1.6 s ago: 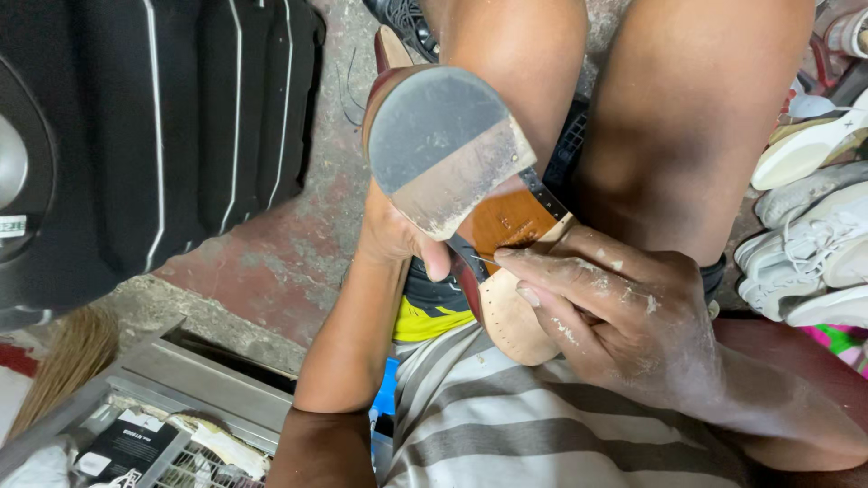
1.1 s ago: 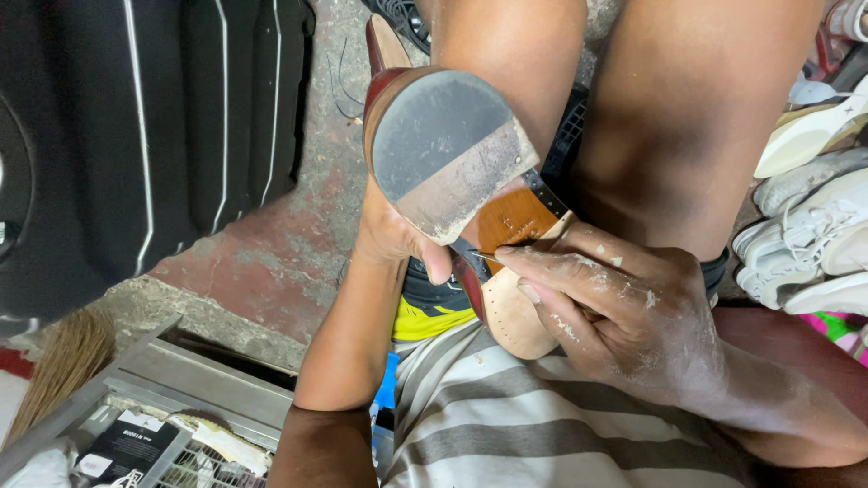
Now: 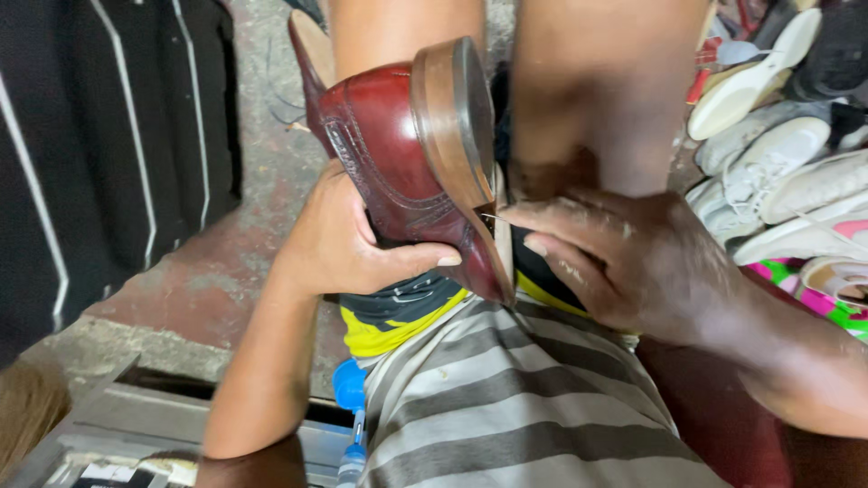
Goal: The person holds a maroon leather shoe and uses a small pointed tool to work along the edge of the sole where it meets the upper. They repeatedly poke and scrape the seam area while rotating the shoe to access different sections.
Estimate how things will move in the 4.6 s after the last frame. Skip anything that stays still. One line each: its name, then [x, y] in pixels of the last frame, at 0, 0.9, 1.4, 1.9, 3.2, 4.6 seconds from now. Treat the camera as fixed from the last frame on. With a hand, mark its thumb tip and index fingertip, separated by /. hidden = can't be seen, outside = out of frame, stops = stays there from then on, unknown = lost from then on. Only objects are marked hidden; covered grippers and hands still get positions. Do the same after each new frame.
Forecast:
maroon leather shoe: [423, 169] [422, 176] [431, 185] [435, 190] [446, 185] [449, 156]
left hand: [445, 262]/[438, 190] [450, 265]/[441, 211] [441, 260]/[432, 220] [436, 257]/[430, 217] [444, 265]/[443, 240] [498, 226]/[468, 182]
right hand: [535, 240]/[512, 208] [540, 258]/[506, 230] [532, 266]/[495, 231] [529, 268]/[506, 241] [511, 261]/[502, 245] [550, 251]/[531, 212]

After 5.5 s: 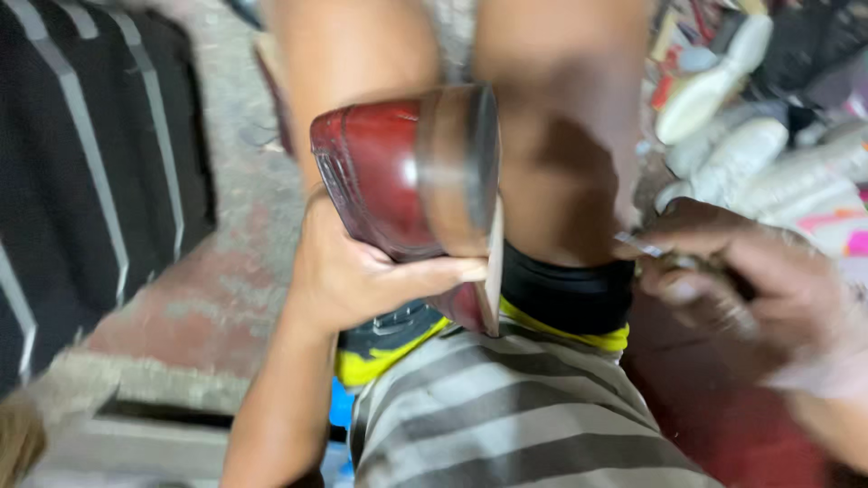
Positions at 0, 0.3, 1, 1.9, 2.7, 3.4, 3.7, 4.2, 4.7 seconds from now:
maroon leather shoe: [423, 192] [389, 241] [384, 250] [398, 237] [395, 227] [420, 198] [417, 204] [408, 202] [414, 210]
small pointed awl: [671, 258] [475, 292] [398, 296] [410, 286] [436, 271] hidden hidden hidden hidden
left hand: [469, 264]/[435, 166] [393, 299]/[362, 138] [420, 276]/[393, 117] [392, 286]/[362, 147] [416, 310]/[391, 173] [452, 304]/[447, 215] [449, 299]/[442, 229] [438, 300]/[435, 247] [437, 298]/[434, 277]
right hand: [678, 279]/[657, 246] [511, 309]/[497, 275] [456, 319]/[426, 288] [472, 308]/[433, 276] [498, 302]/[457, 262] [546, 274]/[503, 244] [546, 280]/[496, 253] [527, 283]/[488, 254] [515, 291]/[491, 266]

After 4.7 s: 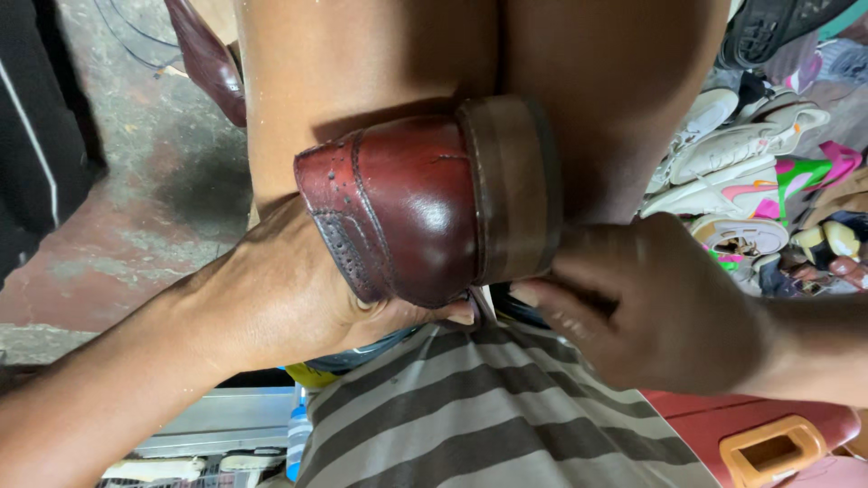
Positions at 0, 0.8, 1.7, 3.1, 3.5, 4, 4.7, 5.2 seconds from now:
maroon leather shoe: [431, 211] [438, 212] [430, 191] [377, 247] [384, 240] [387, 234] [391, 227] [333, 268]
small pointed awl: hidden hidden hidden [361, 342] [366, 324] [375, 321] [381, 315] [388, 406]
left hand: [462, 320]/[457, 295] [454, 330]/[459, 307] [505, 256]/[469, 211] [302, 314]/[290, 106] [306, 321]/[299, 96] [313, 314]/[310, 101] [318, 306]/[310, 89] [337, 301]/[337, 77]
right hand: [535, 298]/[510, 272] [520, 294]/[513, 265] [524, 249]/[518, 266] [441, 358]/[386, 338] [441, 336]/[394, 314] [454, 337]/[399, 315] [455, 339]/[404, 311] [462, 416]/[434, 407]

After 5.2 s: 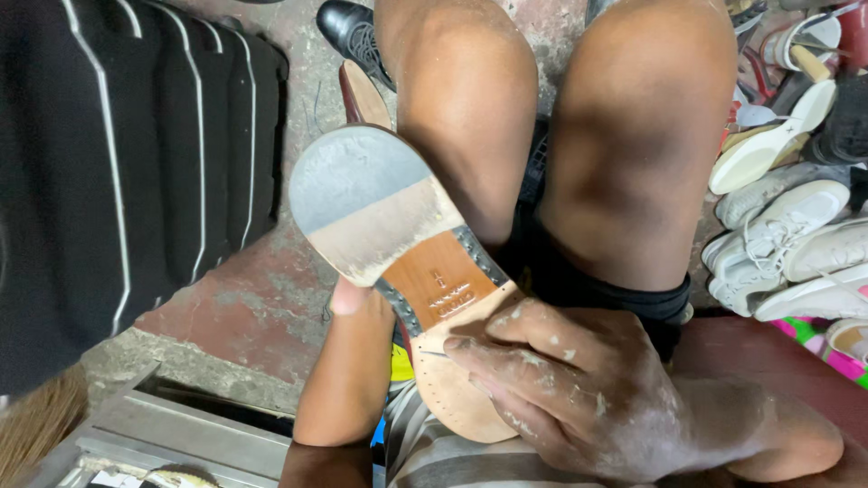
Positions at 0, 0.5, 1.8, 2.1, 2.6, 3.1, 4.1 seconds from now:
maroon leather shoe: [414, 271] [417, 268] [453, 245] [451, 244] [454, 242] [478, 221] [461, 214]
small pointed awl: [441, 354] [449, 345] [441, 278] [443, 277] [447, 278] [526, 263] hidden
left hand: [414, 290]/[438, 146] [396, 289]/[424, 160] [398, 299]/[415, 156] [406, 280]/[418, 141] [413, 285]/[425, 156] [485, 305]/[491, 233] [482, 307]/[485, 253]
right hand: [494, 384]/[473, 349] [500, 372]/[467, 333] [489, 311]/[460, 271] [489, 308]/[460, 270] [494, 304]/[466, 268] [569, 289]/[539, 246] [559, 303]/[554, 278]

